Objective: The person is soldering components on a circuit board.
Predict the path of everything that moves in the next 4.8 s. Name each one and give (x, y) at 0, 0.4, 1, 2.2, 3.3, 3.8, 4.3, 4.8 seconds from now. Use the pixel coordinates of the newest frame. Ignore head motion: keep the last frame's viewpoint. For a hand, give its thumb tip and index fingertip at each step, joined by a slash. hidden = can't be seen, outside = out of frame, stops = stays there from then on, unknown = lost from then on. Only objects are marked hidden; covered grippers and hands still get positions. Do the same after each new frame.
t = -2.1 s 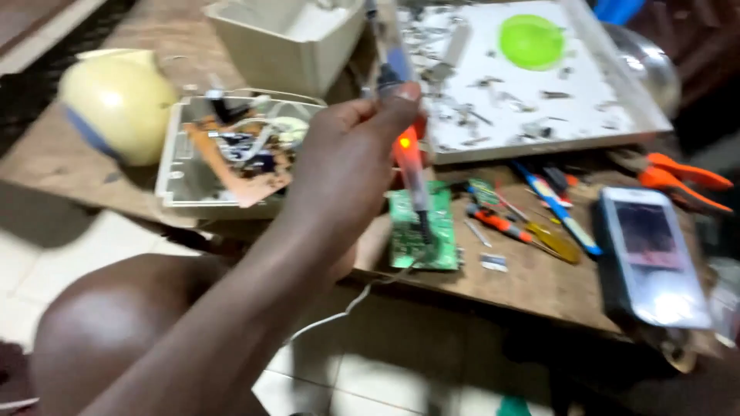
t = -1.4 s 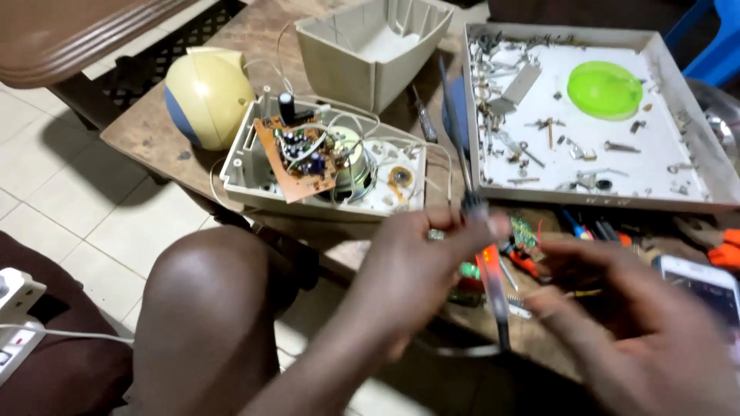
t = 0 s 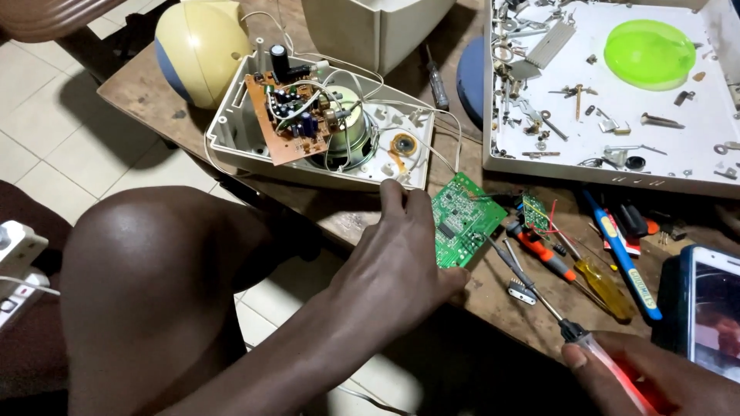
soldering iron with red translucent handle: (573, 333) (568, 334) (571, 331) (568, 336) (547, 341) (533, 343) (527, 344) (539, 339)
large green circuit board: (460, 223) (456, 223) (456, 222) (452, 224) stops
left hand: (453, 284)/(420, 216) (446, 282)/(416, 217) (443, 277)/(421, 216) (444, 278)/(417, 219) (452, 261)/(415, 230) (429, 243)/(409, 228) (434, 246)/(412, 224) (431, 243)/(415, 218)
right hand: (574, 356)/(581, 350) (569, 354)/(577, 348) (573, 352)/(579, 345) (571, 357)/(578, 348) (549, 369)/(560, 351) (535, 378)/(542, 364) (530, 385)/(532, 357) (540, 374)/(562, 347)

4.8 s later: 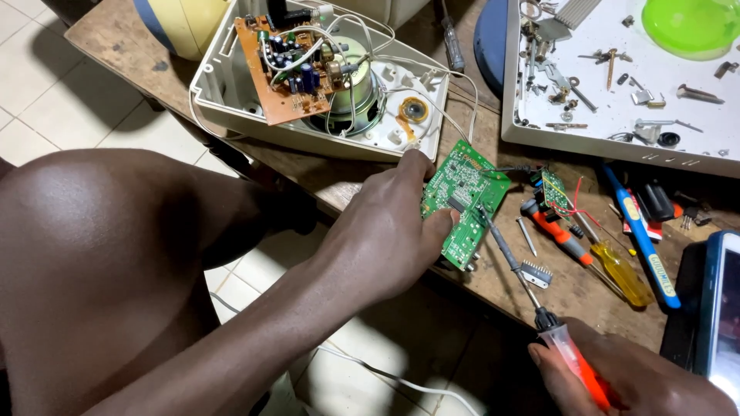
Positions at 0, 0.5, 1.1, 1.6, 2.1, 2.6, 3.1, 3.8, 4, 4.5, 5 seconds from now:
soldering iron with red translucent handle: (548, 322) (548, 322) (554, 318) (548, 322) (559, 327) (564, 319) (562, 315) (528, 323) (535, 318) (564, 316) (565, 310)
large green circuit board: (462, 201) (463, 200) (464, 201) (463, 201) (463, 202) (460, 200) (456, 200) (467, 200) (469, 194) (472, 180) (477, 177)
left hand: (443, 218)/(425, 190) (445, 216)/(424, 191) (443, 215)/(425, 191) (443, 217)/(427, 189) (445, 214)/(433, 189) (439, 210)/(432, 188) (439, 210)/(427, 182) (457, 207)/(435, 190) (458, 208)/(440, 187) (447, 194)/(439, 172) (447, 197)/(442, 169)
right hand: (546, 358)/(572, 332) (549, 366)/(572, 333) (552, 353)/(558, 331) (548, 382)/(556, 340) (576, 364)/(566, 345) (563, 365)/(587, 322) (559, 355)/(579, 318) (535, 358)/(540, 340) (541, 355)/(547, 333) (568, 347)/(574, 329) (570, 337)/(583, 318)

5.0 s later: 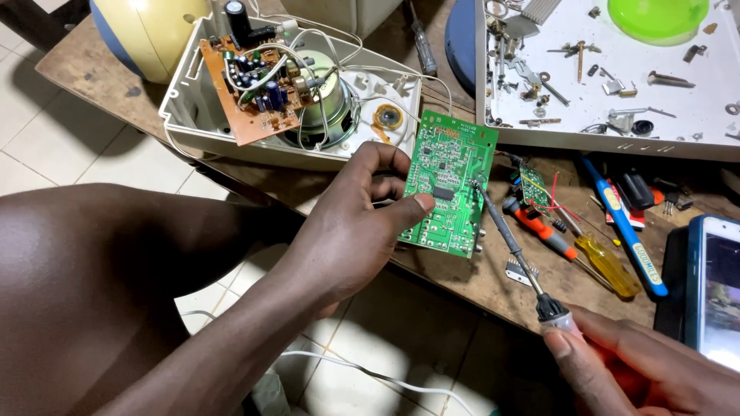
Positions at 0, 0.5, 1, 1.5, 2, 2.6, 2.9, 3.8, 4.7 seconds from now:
soldering iron with red translucent handle: (550, 310) (554, 308) (565, 310) (559, 308) (556, 309) (558, 308) (553, 302) (561, 302) (573, 302)
left hand: (420, 206)/(414, 178) (423, 206)/(412, 173) (420, 205)/(415, 169) (423, 207)/(416, 171) (425, 210)/(417, 178) (426, 202)/(415, 176) (425, 200)/(416, 178) (419, 193)/(415, 171) (415, 188)/(414, 163)
right hand: (557, 337)/(569, 316) (564, 343)/(576, 302) (562, 353)/(585, 310) (562, 353)/(579, 303) (568, 346)/(576, 302) (557, 354)/(577, 314) (559, 335)/(578, 305) (563, 339)/(588, 293) (574, 342)/(605, 289)

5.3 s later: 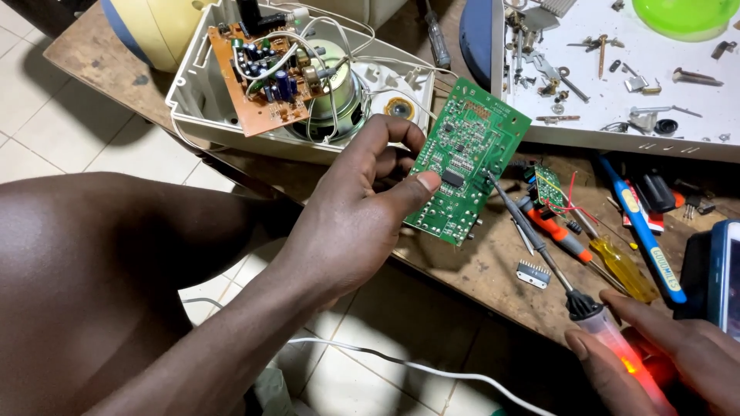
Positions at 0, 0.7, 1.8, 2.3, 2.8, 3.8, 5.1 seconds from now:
soldering iron with red translucent handle: (583, 307) (579, 306) (552, 321) (590, 338) (639, 345) (561, 312) (564, 316)
large green circuit board: (466, 163) (463, 165) (496, 163) (520, 177) (514, 162) (479, 170) (479, 159)
left hand: (424, 185)/(428, 155) (431, 190)/(426, 173) (473, 230)/(465, 201) (456, 236)/(479, 204) (450, 213)/(469, 207) (451, 218)/(439, 184) (434, 197)/(436, 155)
right hand: (579, 354)/(607, 295) (573, 351)/(600, 303) (552, 380)/(564, 350) (614, 382)/(589, 386) (692, 378)/(598, 368) (564, 342)/(611, 309) (599, 314)/(579, 331)

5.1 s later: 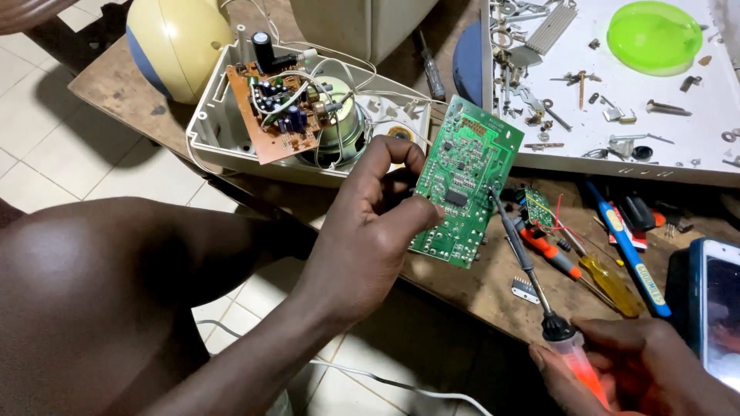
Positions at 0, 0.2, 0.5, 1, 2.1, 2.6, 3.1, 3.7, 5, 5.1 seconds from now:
soldering iron with red translucent handle: (557, 329) (565, 329) (567, 329) (568, 330) (559, 332) (562, 338) (559, 341) (567, 346) (552, 332) (548, 332)
left hand: (428, 215)/(429, 180) (425, 214)/(433, 174) (417, 210)/(433, 172) (416, 203)/(434, 168) (412, 194)/(424, 159) (410, 195)/(423, 158) (416, 200)/(429, 160) (416, 199)/(427, 158) (441, 212)/(441, 173) (445, 215)/(439, 174)
right hand: (590, 327)/(572, 344) (600, 324)/(584, 332) (600, 326)/(579, 339) (602, 323)/(586, 337) (599, 327)/(577, 333) (556, 370)/(574, 345) (555, 366)/(587, 342) (564, 377)/(589, 344) (582, 340)/(564, 361) (575, 347)/(556, 359)

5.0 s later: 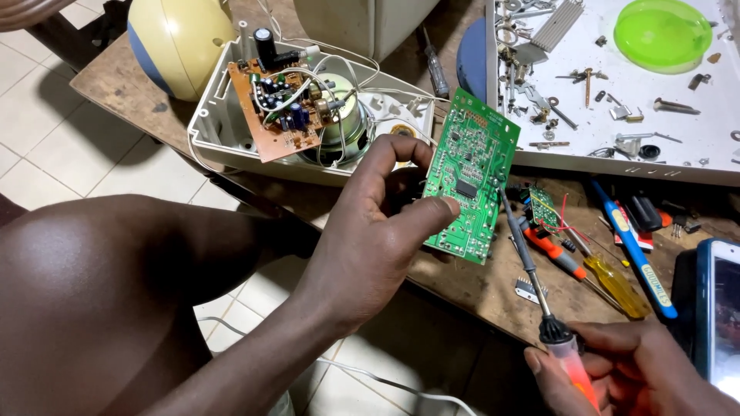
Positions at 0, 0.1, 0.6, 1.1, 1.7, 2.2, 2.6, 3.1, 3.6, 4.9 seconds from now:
soldering iron with red translucent handle: (555, 332) (551, 332) (555, 332) (580, 320) (577, 330) (575, 332) (569, 332) (568, 331) (562, 334) (557, 340)
left hand: (445, 211)/(445, 172) (449, 215)/(444, 173) (461, 230)/(449, 183) (428, 209)/(431, 165) (414, 192)/(431, 152) (413, 189)/(427, 150) (418, 192)/(430, 146) (420, 195)/(434, 149) (431, 199)/(446, 150) (421, 193)/(431, 155)
right hand: (586, 340)/(567, 361) (579, 347)/(560, 359) (561, 364)/(590, 333) (565, 358)/(620, 323) (579, 342)/(610, 329) (575, 346)/(581, 324) (569, 344)/(570, 333) (563, 349)/(567, 328) (555, 350)/(569, 329) (549, 355)/(566, 337)

